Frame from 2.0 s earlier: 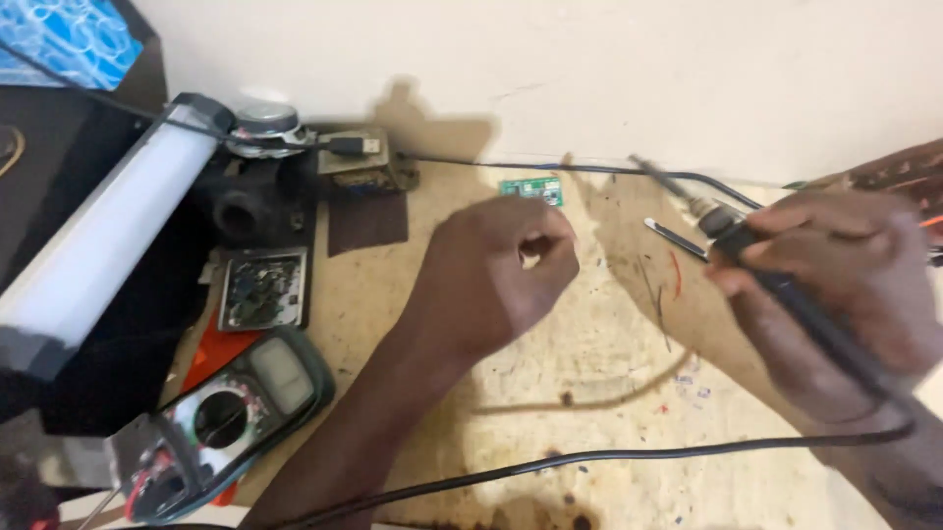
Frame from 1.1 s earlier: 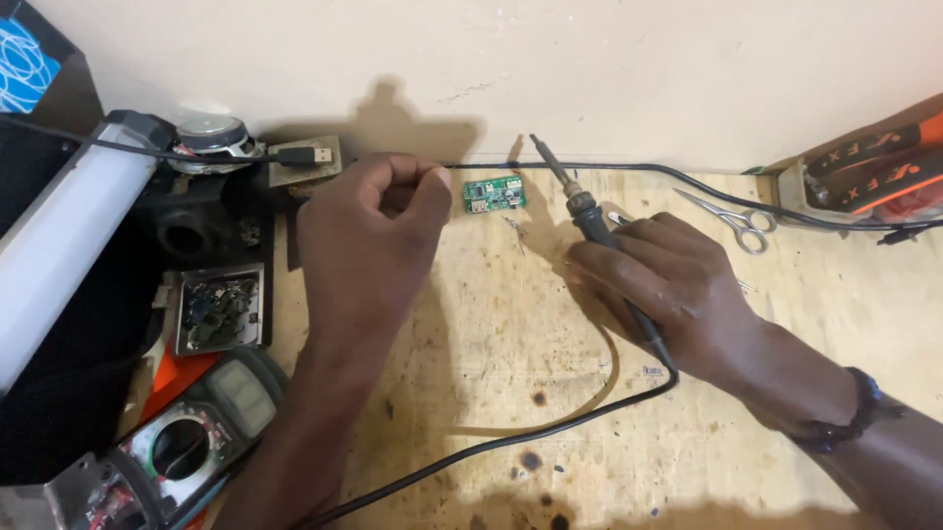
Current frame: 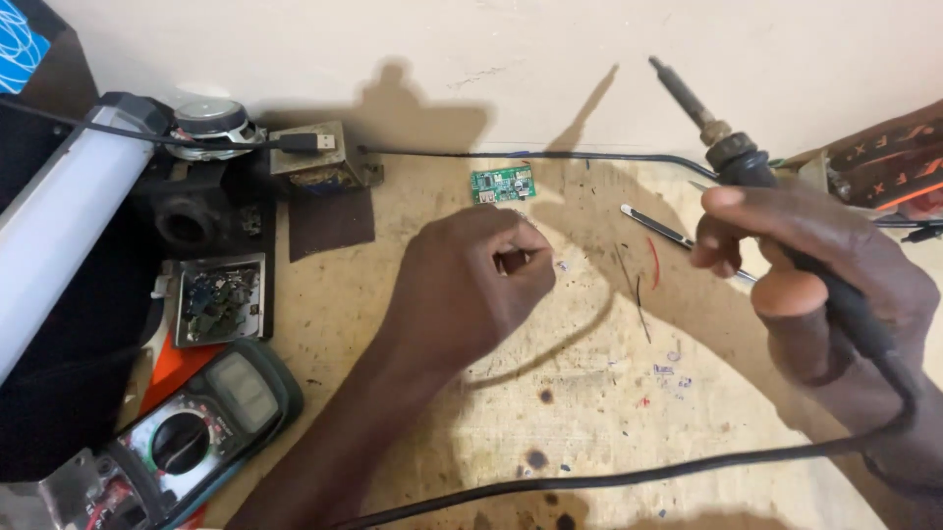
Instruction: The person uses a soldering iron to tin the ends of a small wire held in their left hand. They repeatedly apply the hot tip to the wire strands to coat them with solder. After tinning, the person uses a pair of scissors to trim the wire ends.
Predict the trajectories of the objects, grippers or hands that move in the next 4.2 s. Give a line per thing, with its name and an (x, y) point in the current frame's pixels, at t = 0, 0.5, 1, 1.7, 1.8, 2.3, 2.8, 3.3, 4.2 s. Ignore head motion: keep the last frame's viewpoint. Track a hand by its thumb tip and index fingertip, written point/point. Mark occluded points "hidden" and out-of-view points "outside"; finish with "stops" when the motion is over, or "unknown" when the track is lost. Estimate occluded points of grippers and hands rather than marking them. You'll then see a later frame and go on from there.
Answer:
black-handled soldering iron: (754, 180) (746, 214) (723, 254) (694, 273) (692, 275) (683, 283) (690, 278) (681, 283) (676, 279)
small thin wire: (542, 242) (563, 279) (559, 273) (551, 260) stops
left hand: (547, 263)/(542, 273) (534, 308)/(510, 328) (543, 294)/(544, 303) (534, 273)/(533, 284) stops
right hand: (782, 294)/(719, 197) (775, 232)/(739, 196) (761, 243)/(726, 243) (719, 260)/(711, 260) (714, 263)/(705, 265) (703, 275)/(697, 273) (706, 278)/(703, 267) (685, 296)/(702, 270) (680, 273)/(678, 281)

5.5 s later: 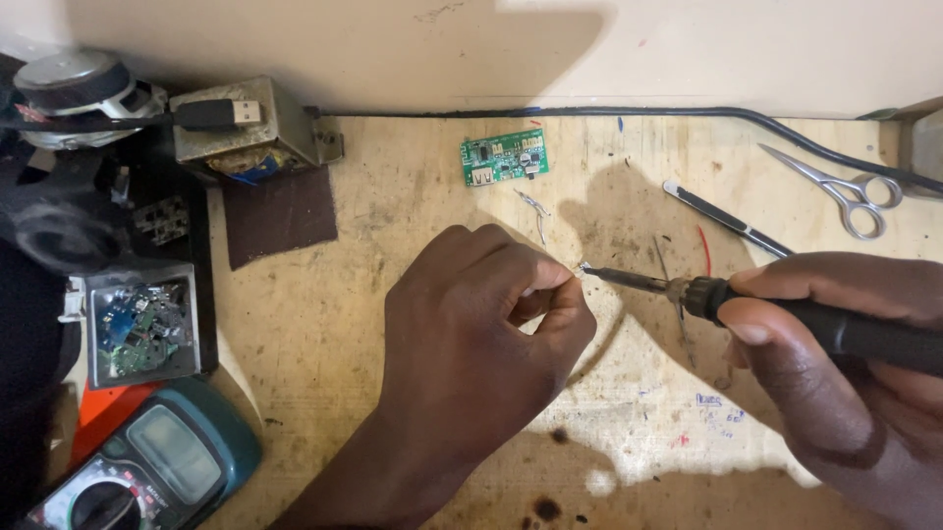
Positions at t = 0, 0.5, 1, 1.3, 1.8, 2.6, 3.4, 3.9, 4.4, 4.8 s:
left hand: (548, 286)/(551, 312) (549, 284)/(553, 314) (545, 288)/(548, 315) (547, 291)/(549, 314) (547, 288)/(549, 314) (550, 297)/(555, 309) (547, 301)/(548, 333) stops
right hand: (744, 321)/(745, 282) (763, 316)/(760, 288) (750, 315)/(752, 285) (745, 328)/(745, 286) (753, 325)/(753, 288) (771, 321)/(771, 292) (759, 321)/(752, 290) (755, 334)/(749, 300) (754, 327)/(749, 292) (750, 337)/(749, 296)

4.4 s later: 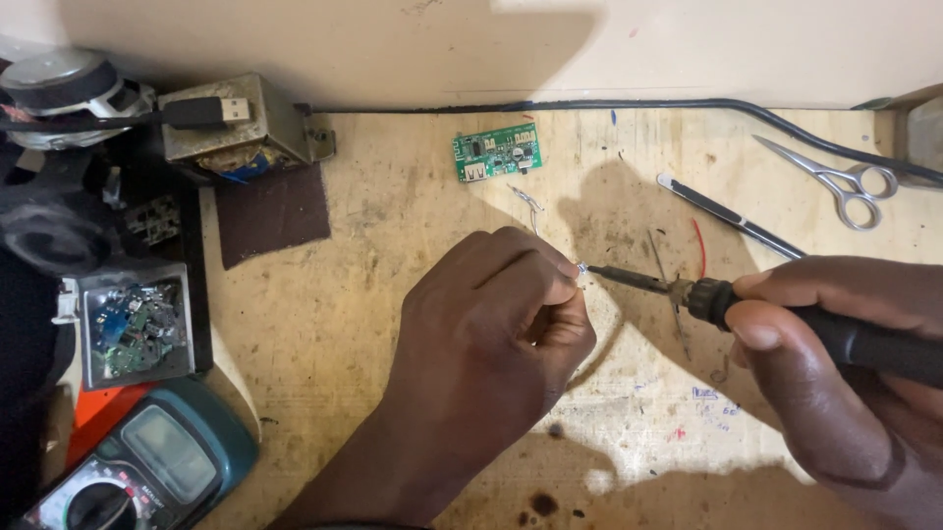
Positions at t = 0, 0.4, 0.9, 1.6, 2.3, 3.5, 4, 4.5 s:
black-handled soldering iron: (738, 308) (736, 307) (740, 316) (746, 327) (720, 335) hidden hidden (738, 332)
right hand: (751, 322)/(746, 286) (747, 331)/(746, 290) (750, 339)/(749, 304) (754, 346)/(762, 319) (748, 341)/(743, 316) unknown

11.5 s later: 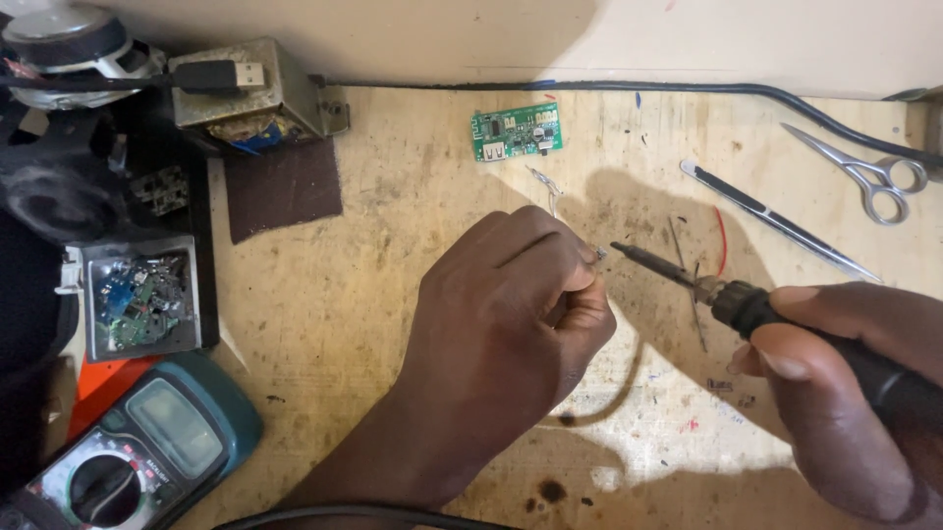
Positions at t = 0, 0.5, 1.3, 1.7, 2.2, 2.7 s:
black-handled soldering iron: (766, 321) (787, 314) (820, 274) (792, 290) (767, 306) (753, 301)
left hand: (561, 284)/(558, 314) (557, 288)/(554, 320) (569, 287)/(576, 314) (572, 279)/(586, 298) (574, 273)/(580, 293) (578, 274)/(585, 294)
right hand: (776, 359)/(783, 304) (806, 340)/(805, 293) (817, 318)/(853, 238) (799, 334)/(815, 252) (789, 346)/(793, 268) (765, 325)/(753, 291)

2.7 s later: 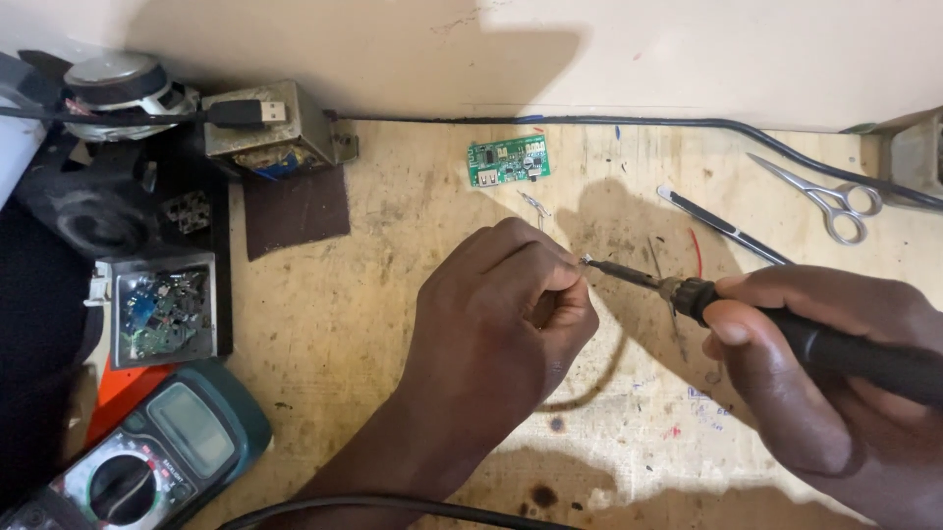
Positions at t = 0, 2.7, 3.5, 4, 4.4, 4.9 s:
black-handled soldering iron: (719, 308) hidden hidden (699, 255) stops
left hand: (562, 284)/(566, 300) (527, 291)/(537, 314) (530, 294)/(540, 313) (537, 290)/(541, 309) stops

